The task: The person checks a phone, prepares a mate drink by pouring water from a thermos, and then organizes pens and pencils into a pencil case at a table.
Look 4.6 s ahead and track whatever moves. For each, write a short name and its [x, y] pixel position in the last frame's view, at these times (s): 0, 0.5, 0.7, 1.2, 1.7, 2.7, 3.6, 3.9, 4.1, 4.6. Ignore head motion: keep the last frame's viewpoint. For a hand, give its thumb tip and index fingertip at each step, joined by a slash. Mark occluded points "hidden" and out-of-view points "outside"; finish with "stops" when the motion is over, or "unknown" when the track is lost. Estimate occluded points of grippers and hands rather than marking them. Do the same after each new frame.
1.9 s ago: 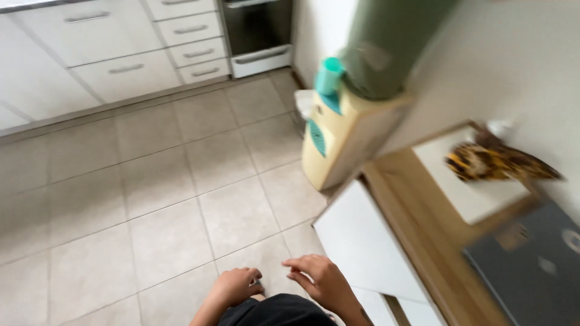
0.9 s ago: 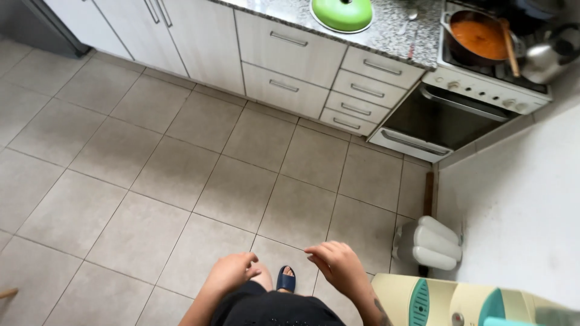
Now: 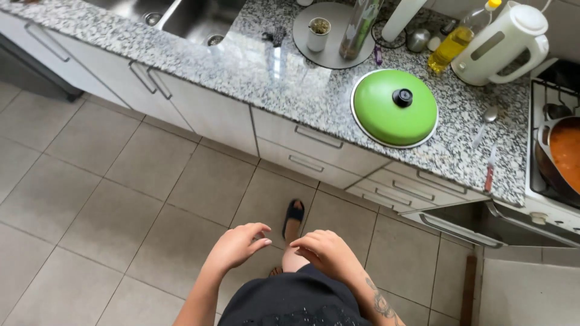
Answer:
mate cup with metal straw: [318, 34] [318, 34] [318, 34] [323, 32] [322, 41] [316, 28] [306, 59] [279, 53] [253, 43] [246, 43]
steel thermos: [360, 27] [360, 27] [360, 27] [360, 27] [360, 27] outside [328, 63] [322, 48] [291, 38] [269, 34]
left hand: [268, 241]/[269, 233] [252, 108]/[250, 110] [243, 93]/[243, 94] [218, 62]/[217, 65] [225, 41]/[228, 44] [311, 11]/outside [295, 42]/[313, 17] [277, 31]/[280, 14] [259, 18]/[248, 4] [239, 14]/[232, 3]
right hand: [298, 251]/[293, 249] [307, 66]/[306, 67] [310, 44]/[321, 31] [299, 18]/[325, 8] [300, 31]/[325, 21] outside [306, 36]/[337, 22] [296, 22]/[325, 7] [268, 10]/outside [278, 21]/outside

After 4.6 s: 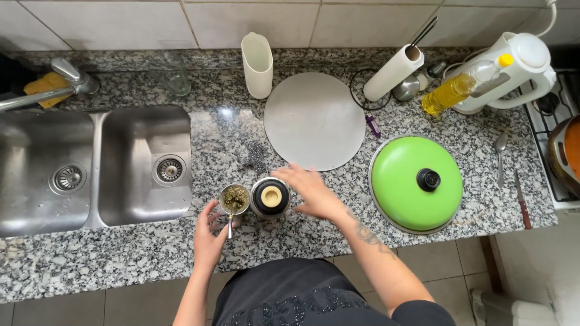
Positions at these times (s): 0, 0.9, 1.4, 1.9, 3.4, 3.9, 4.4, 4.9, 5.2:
round grey placemat: [314, 121] [357, 69] [493, 314] outside [409, 301] [410, 305] [416, 308] [417, 315] [419, 316]
left hand: [236, 222]/[214, 201] [242, 257]/[241, 273] [330, 285]/[316, 293] [391, 308]/[378, 317] [327, 265]/[323, 267] [315, 262]/[315, 267] [328, 265]/[325, 264] [316, 261]/[314, 264] [326, 258]/[311, 258]
right hand: [293, 211]/[271, 173] [422, 78]/[419, 72] outside outside outside/[447, 323] outside outside stops

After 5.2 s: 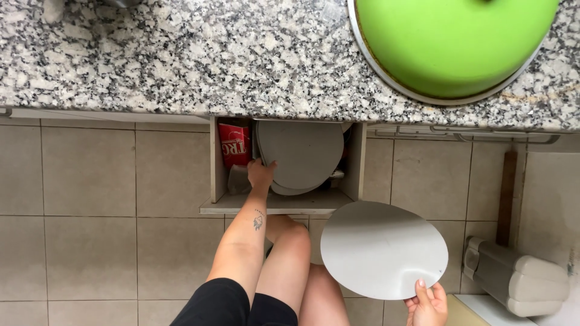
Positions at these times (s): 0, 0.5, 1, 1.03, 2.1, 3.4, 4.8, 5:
round grey placemat: [384, 250] [434, 292] outside outside outside outside outside outside
stack of round grey placemats: [299, 155] [307, 222] outside outside outside outside outside outside
left hand: [276, 161]/[258, 160] [291, 231]/[287, 229] outside outside unknown
right hand: [419, 280]/[425, 275] outside/[485, 321] outside outside outside outside outside outside

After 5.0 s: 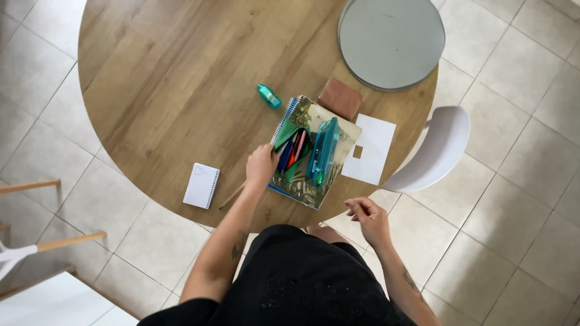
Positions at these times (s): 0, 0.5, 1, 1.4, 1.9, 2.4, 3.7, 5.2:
green pencil case: [291, 148] [284, 182] [286, 181] [283, 180] [283, 175] stops
left hand: [274, 156]/[272, 150] [269, 187]/[275, 177] [287, 191]/[279, 190] [274, 186]/[274, 174] [278, 179]/[279, 165] [321, 188]/[312, 178] [330, 174]/[312, 158] [313, 168]/[308, 160]
right hand: [349, 202]/[347, 201] [292, 205]/[292, 198] [290, 191]/[298, 187] [279, 189]/[295, 186] [308, 187]/[310, 185] [322, 170]/[323, 169] [340, 168]/[341, 156] [323, 144]/[333, 143]

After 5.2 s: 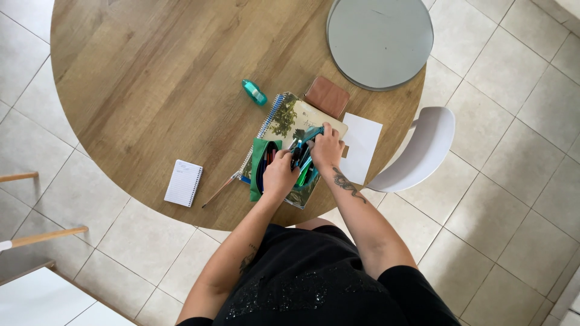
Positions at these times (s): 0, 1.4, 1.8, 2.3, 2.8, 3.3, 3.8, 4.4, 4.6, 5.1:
orange and pink markers: [272, 171] [272, 171] [272, 171] [272, 171] [272, 171] [272, 171] [272, 171] [270, 170] [294, 170] [310, 162]
left hand: [296, 167]/[292, 159] [306, 171]/[300, 144] [311, 171]/[300, 143] [301, 169]/[296, 143] [265, 178]/[255, 164] [254, 178]/[256, 163] [256, 181]/[257, 161] [255, 183]/[256, 162] [256, 185]/[256, 164] [254, 179]/[255, 166]
right hand: [308, 143]/[318, 142] [326, 171]/[336, 163] [321, 175]/[316, 166] [324, 173]/[323, 155] [286, 203]/[272, 193] [279, 197]/[275, 194] [267, 177]/[276, 175] [262, 181]/[271, 179] [288, 169]/[291, 166] [299, 164]/[312, 167]

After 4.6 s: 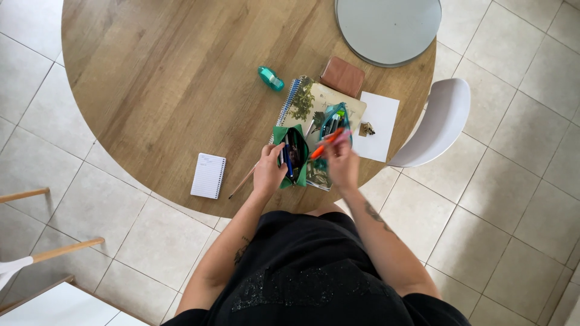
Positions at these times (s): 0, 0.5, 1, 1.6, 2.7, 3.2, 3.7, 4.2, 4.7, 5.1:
green pencil case: [291, 156] [290, 156] [291, 156] [288, 157] [289, 158] [289, 157] [230, 137] [222, 143] stops
lilac marker: hidden hidden hidden [301, 152] [343, 140] [337, 136] stops
wooden pencil: [241, 185] [241, 185] [241, 185] [241, 185] [241, 185] [241, 185] [241, 185] [249, 176] [279, 167] [308, 188]
left hand: [284, 167]/[283, 146] [282, 161]/[282, 148] [281, 154]/[276, 148] [271, 155]/[270, 151] [273, 160]/[278, 144] [279, 167]/[271, 165] [214, 141]/[211, 143] [242, 194]/[231, 191] [282, 181]/[271, 169] [304, 188]/[301, 190]
right hand: [323, 142]/[324, 140] [326, 143]/[337, 144] [328, 141]/[340, 140] [296, 170]/[294, 160] [344, 150]/[342, 145] [336, 165]/[327, 156] [327, 176]/[319, 170] [313, 190]/[305, 184] [288, 170]/[283, 162] [309, 190]/[321, 190]

